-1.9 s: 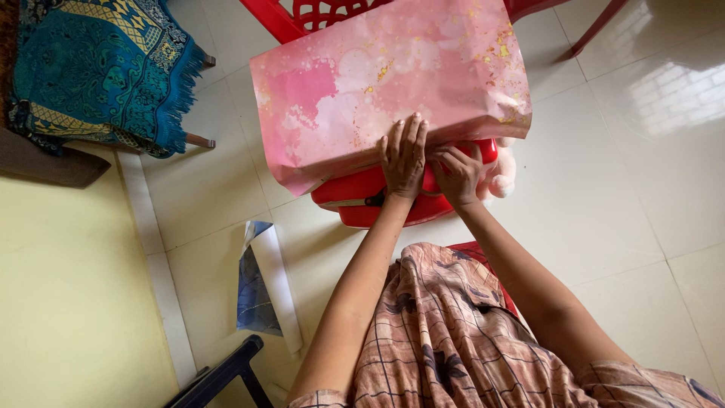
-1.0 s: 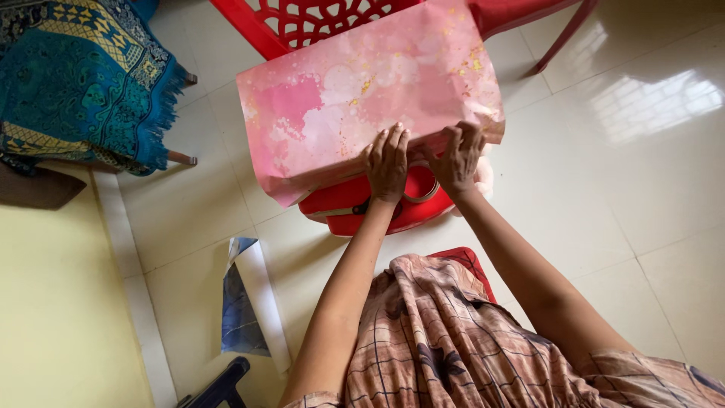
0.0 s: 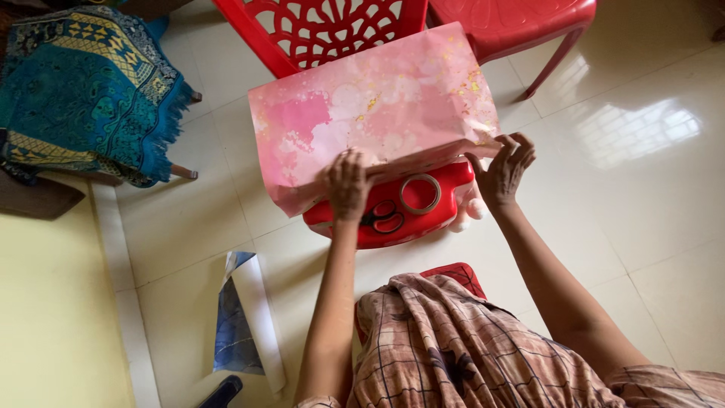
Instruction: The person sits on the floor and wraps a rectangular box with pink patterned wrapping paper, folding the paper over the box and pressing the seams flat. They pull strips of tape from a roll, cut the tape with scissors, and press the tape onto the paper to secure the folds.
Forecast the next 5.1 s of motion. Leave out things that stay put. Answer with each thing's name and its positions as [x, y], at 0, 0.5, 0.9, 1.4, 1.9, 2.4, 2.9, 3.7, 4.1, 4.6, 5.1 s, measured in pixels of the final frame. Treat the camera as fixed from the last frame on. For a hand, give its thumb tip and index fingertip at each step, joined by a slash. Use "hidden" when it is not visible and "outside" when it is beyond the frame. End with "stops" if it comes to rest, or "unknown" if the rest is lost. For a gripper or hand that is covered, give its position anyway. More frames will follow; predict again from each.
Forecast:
pink patterned wrapping paper over a box: [372, 116] [379, 117] [382, 120] [386, 119] [390, 110] [394, 103] [382, 127] [384, 113] [382, 113] [379, 117] [387, 111]
roll of clear tape: [420, 194] [420, 194] [420, 194] [420, 194] [420, 194] [420, 194] [420, 194] [420, 194] [420, 194] [420, 194] [437, 189]
left hand: [376, 175]/[361, 150] [303, 205]/[275, 204] [297, 206]/[292, 217] [271, 202]/[261, 211] [359, 188]/[319, 140] [374, 136]/[352, 97] [323, 109]/[289, 100] [316, 95]/[273, 95] [341, 110]/[296, 95] [391, 127]/[349, 103] [401, 180]/[395, 182]
right hand: [465, 156]/[499, 138] [392, 182]/[383, 155] [384, 195]/[383, 156] [379, 188]/[387, 158] [387, 182]/[400, 150] [388, 162]/[393, 133] [397, 100]/[418, 59] [376, 135]/[379, 92] [445, 102]/[472, 76] [472, 121]/[476, 96] [433, 218]/[435, 200]

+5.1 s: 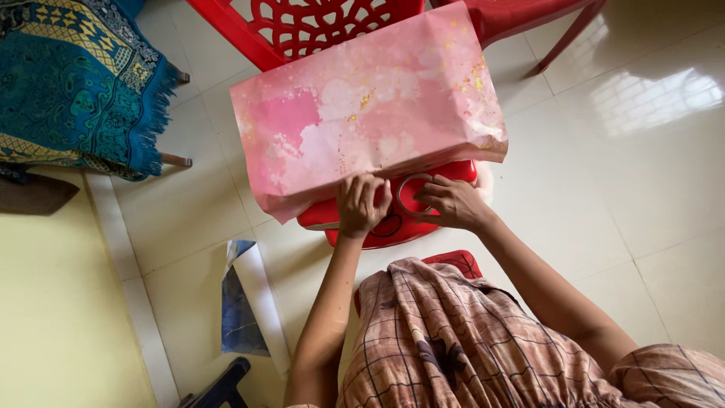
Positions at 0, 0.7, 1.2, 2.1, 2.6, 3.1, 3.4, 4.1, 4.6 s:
roll of clear tape: [418, 195] [397, 200] [385, 177] [375, 189] [378, 188] [384, 194] [382, 188] [374, 180] [367, 182]
left hand: [384, 182]/[378, 184] [400, 227]/[399, 210] [379, 201]/[392, 189] [374, 192]/[388, 204] [380, 191]/[400, 195] [399, 219]/[409, 178] [398, 216]/[409, 179] [396, 202]/[401, 200] [394, 202]/[389, 203]
right hand: [419, 216]/[420, 199] [420, 207]/[408, 173] [404, 170]/[400, 168] [400, 166]/[399, 153] [398, 171]/[395, 157] [392, 176]/[387, 168] [388, 175]/[382, 160] [413, 179]/[395, 176] [396, 196]/[397, 176]

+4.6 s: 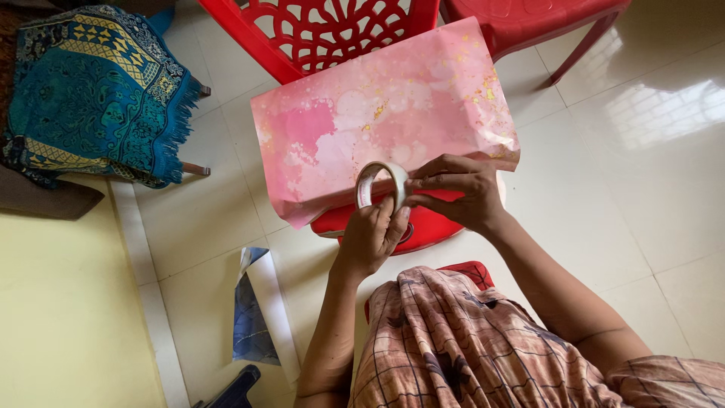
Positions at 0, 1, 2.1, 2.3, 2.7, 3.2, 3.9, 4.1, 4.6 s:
roll of clear tape: [382, 189] [366, 183] [368, 187] [365, 186] [363, 182] [367, 186] [378, 194] [383, 198] [389, 218]
left hand: [406, 209]/[401, 210] [393, 199]/[387, 200] [394, 200]/[386, 205] [392, 198]/[383, 204] [390, 192]/[385, 194] [389, 196]/[382, 199] [399, 199]/[363, 159] [399, 204]/[378, 159] [395, 249]/[399, 174]
right hand: [409, 203]/[409, 184] [404, 194]/[403, 177] [408, 189]/[400, 177] [403, 186]/[399, 174] [400, 187]/[398, 178] [400, 176]/[397, 174] [401, 195]/[403, 181] [402, 184]/[405, 173] [411, 162]/[414, 164]

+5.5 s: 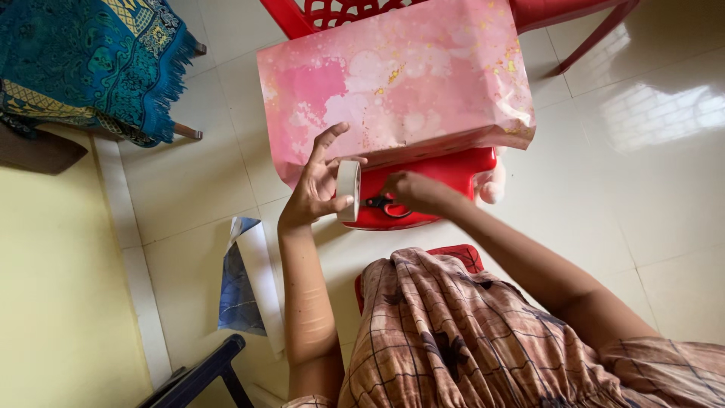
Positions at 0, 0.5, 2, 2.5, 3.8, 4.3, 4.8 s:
roll of clear tape: [348, 190] [359, 197] [384, 209] [374, 209] [399, 235] [418, 213] [411, 213]
red and black scissors: [377, 202] [412, 201] [445, 186] [459, 186] [443, 190] stops
left hand: [350, 202]/[344, 127] [361, 217]/[355, 137] [381, 232]/[403, 152] [368, 233]/[383, 141] [390, 254]/[440, 194] [409, 232]/[454, 183] [403, 234]/[446, 179]
right hand: [391, 198]/[384, 193] [433, 215]/[420, 201] [470, 205]/[448, 190] [479, 204]/[458, 193] [447, 186]/[447, 188] [503, 184]/[504, 186] [469, 208]/[484, 191]

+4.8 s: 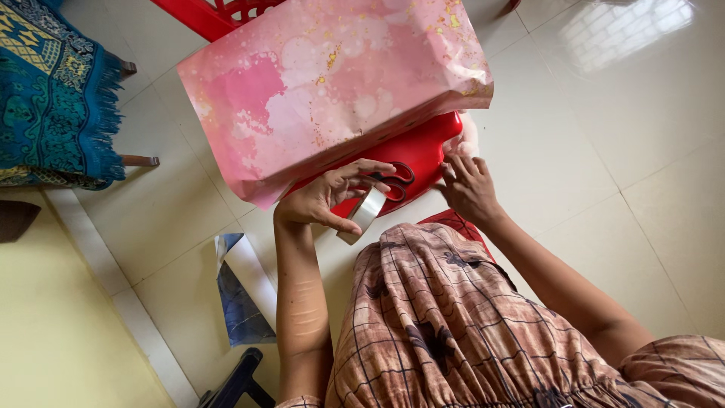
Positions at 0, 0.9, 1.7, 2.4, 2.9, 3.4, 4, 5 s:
roll of clear tape: [361, 214] [373, 203] [372, 203] [364, 230] [326, 233] [328, 228] [346, 231] [332, 236]
red and black scissors: [384, 181] [384, 181] [384, 181] [384, 181] [360, 187] [419, 189] [399, 199] [356, 196]
left hand: [357, 238]/[390, 171] [383, 230]/[378, 143] [379, 197]/[378, 157] [363, 260]/[384, 177] [323, 257]/[322, 169] [326, 252]/[325, 163] [345, 256]/[356, 168] [330, 263]/[332, 161]
right hand: [434, 185]/[445, 165] [391, 207]/[382, 175] [389, 175]/[388, 168] [396, 151]/[394, 156] [381, 187]/[378, 174] [446, 214]/[429, 189] [429, 217]/[415, 197] [380, 187]/[368, 180]

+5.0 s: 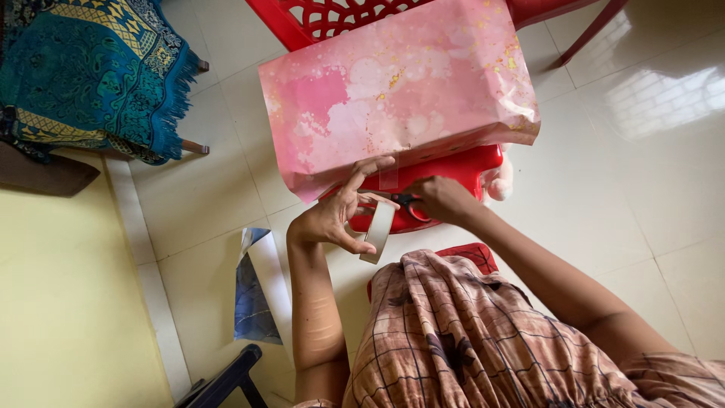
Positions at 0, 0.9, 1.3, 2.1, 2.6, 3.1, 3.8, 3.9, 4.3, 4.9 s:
roll of clear tape: [377, 231] [395, 233] [400, 221] [415, 217] [412, 217] [413, 215] [424, 180] [420, 176] [400, 170] [386, 176]
red and black scissors: [402, 199] [442, 191] stops
left hand: [371, 257]/[389, 162] [380, 258]/[421, 197] [393, 247]/[420, 173] [408, 252]/[427, 158] [409, 252]/[428, 156] [408, 252]/[433, 159] [414, 188]/[422, 179] [414, 183]/[429, 172] [402, 168]/[405, 162] [397, 171]/[394, 173]
right hand: [417, 200]/[406, 192] [430, 175]/[429, 175] [523, 162]/[522, 160] [480, 176]/[480, 170] [433, 216]/[432, 193] [442, 218]/[437, 193] [437, 187]/[442, 176] [434, 184]/[436, 172] [422, 185]/[424, 165] [408, 187]/[408, 172]

